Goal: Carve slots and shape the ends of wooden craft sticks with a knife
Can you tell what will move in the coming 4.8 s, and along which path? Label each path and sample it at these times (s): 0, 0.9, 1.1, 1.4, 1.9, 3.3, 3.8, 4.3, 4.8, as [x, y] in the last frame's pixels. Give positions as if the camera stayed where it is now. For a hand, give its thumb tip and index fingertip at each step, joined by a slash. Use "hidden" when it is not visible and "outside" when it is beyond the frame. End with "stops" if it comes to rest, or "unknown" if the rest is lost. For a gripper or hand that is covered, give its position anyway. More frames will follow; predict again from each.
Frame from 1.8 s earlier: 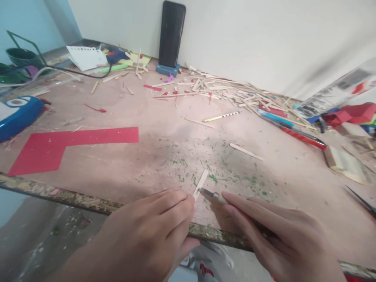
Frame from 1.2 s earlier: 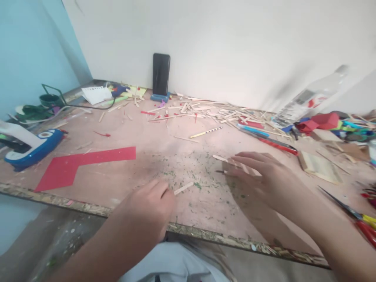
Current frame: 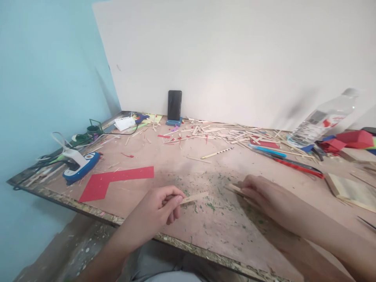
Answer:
wooden craft stick: [192, 199] [203, 198] [203, 203] [217, 210] [211, 198] [205, 209] [190, 195] [209, 205] [209, 205]
wooden craft stick: [237, 190] [209, 215] [206, 215] [213, 212] [208, 210] hidden [218, 213] [217, 239] [209, 240]
left hand: [184, 194]/[183, 210] [199, 217]/[196, 214] [201, 224]/[200, 219] [203, 217]/[206, 219] [195, 213]/[201, 218] [194, 216]/[197, 234] [193, 210]/[189, 226] [199, 229]/[214, 231] [200, 228]/[205, 242]
right hand: [238, 188]/[247, 194] [201, 223]/[206, 236] [199, 225]/[204, 237] [205, 217]/[201, 224] [210, 217]/[219, 254] unknown

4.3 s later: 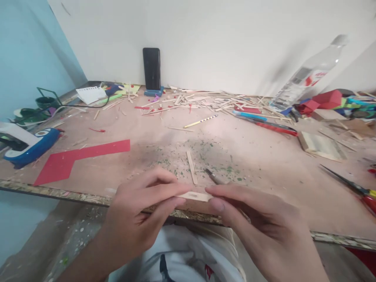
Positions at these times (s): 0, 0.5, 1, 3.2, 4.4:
wooden craft stick: [192, 168] [192, 168] [192, 168] [175, 159] [194, 183]
wooden craft stick: [195, 196] [188, 198] [191, 195] [185, 177] [187, 187]
left hand: [178, 190]/[193, 189] [179, 189]/[184, 202] [166, 172]/[168, 189] [168, 168]/[170, 176] [158, 185]/[171, 182]
right hand: [210, 196]/[204, 193] [211, 204]/[204, 202] [213, 199]/[208, 199] [195, 188]/[188, 186] [186, 192]/[179, 196]

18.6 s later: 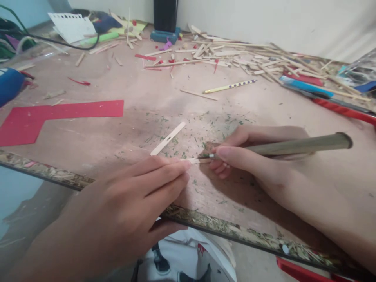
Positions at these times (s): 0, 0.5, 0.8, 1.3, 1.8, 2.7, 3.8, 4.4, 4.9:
craft knife with olive handle: [279, 148] [278, 145] [275, 146] [276, 150] [275, 143] [277, 142] [277, 143] [287, 152] [284, 149]
wooden craft stick: [194, 161] [195, 162] [195, 161] [192, 163] [204, 163] [201, 165] [201, 164] [206, 162] [205, 158]
left hand: [189, 215]/[191, 181] [189, 211]/[190, 182] [187, 209]/[189, 183] [183, 211]/[192, 198] [211, 185]/[202, 156] [206, 170]/[203, 135] [210, 181]/[201, 137] [205, 164]/[192, 146] [198, 171]/[188, 182]
right hand: [215, 150]/[225, 173] [213, 152]/[219, 172] [213, 157]/[215, 169] [209, 148]/[216, 164] [210, 150]/[215, 161] [212, 143]/[215, 155] [209, 145]/[222, 159] [215, 146]/[220, 162] unknown

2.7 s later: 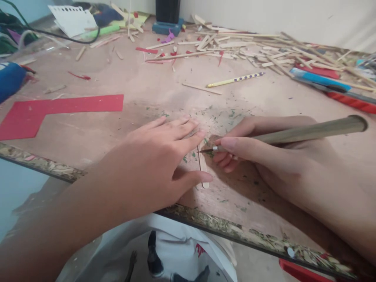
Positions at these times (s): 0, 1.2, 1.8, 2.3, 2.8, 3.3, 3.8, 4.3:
craft knife with olive handle: [286, 136] [286, 138] [297, 148] [295, 145] [293, 142] [288, 135] [299, 149] [311, 164]
wooden craft stick: [203, 162] [202, 161] [208, 159] [207, 154] [206, 154] [210, 155] [207, 159] [211, 164]
left hand: [207, 167]/[205, 131] [212, 178]/[203, 133] [206, 160]/[193, 142] [198, 167]/[189, 179] [189, 167]/[179, 187] [191, 164]/[192, 165] [221, 175]/[205, 137] [210, 167]/[200, 142]
right hand: [214, 138]/[218, 151] [211, 140]/[224, 156] [218, 142]/[222, 159] unknown

